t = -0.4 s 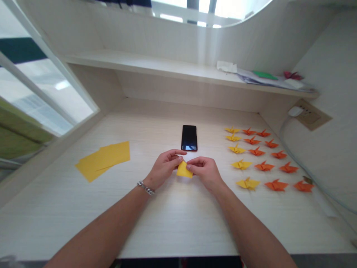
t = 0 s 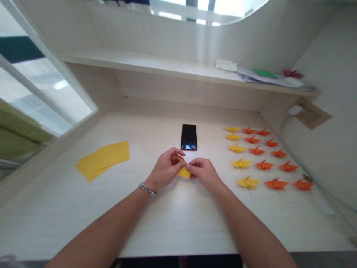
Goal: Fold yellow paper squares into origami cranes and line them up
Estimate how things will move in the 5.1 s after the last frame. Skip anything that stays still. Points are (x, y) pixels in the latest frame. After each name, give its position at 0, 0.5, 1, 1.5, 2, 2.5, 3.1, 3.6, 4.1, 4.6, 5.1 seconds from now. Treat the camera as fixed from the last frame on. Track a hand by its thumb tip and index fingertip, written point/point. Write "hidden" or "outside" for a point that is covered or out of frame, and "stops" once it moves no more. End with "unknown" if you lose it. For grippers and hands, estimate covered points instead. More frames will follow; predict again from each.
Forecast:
partly folded yellow paper: (184, 171) (184, 171) (182, 168) (182, 166) (182, 168) (175, 159) (189, 174) (186, 158) (187, 163) stops
left hand: (188, 163)/(184, 156) (187, 163)/(180, 155) (185, 159)/(177, 152) (184, 157)/(176, 151) (185, 161)/(178, 152) (176, 151)/(168, 145) (181, 169)/(181, 172) (189, 162)/(188, 161) stops
right hand: (185, 166)/(187, 168) (186, 166)/(186, 171) (187, 165)/(187, 170) (187, 165)/(188, 169) (188, 167)/(186, 168) (190, 166)/(189, 168) (192, 169)/(191, 172) (192, 157)/(192, 161) (192, 160)/(193, 159) (191, 164)/(193, 163) (191, 163)/(193, 162)

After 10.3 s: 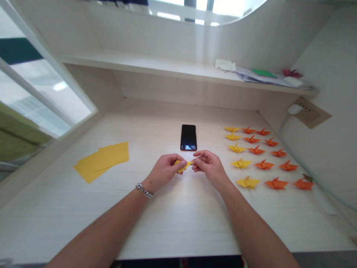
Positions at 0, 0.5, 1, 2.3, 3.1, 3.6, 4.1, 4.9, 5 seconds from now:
partly folded yellow paper: (184, 166) (184, 168) (186, 169) (182, 168) (188, 177) (191, 168) (188, 160) stops
left hand: (187, 163)/(186, 168) (188, 163)/(187, 169) (189, 166)/(189, 171) (183, 164)/(183, 167) (178, 173)/(180, 177) (188, 171)/(191, 165) (186, 159)/(186, 158) stops
right hand: (194, 159)/(194, 157) (192, 162)/(192, 168) (192, 165)/(192, 168) (199, 170)/(197, 173) (198, 169)/(198, 172) (197, 160)/(196, 166) (185, 166)/(194, 151) (189, 164)/(190, 153) (190, 163)/(189, 154)

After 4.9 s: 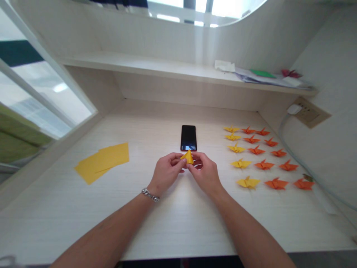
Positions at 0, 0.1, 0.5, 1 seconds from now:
right hand: (189, 164)/(190, 154) (190, 163)/(189, 154) (194, 157)/(192, 156) (194, 159)/(192, 160)

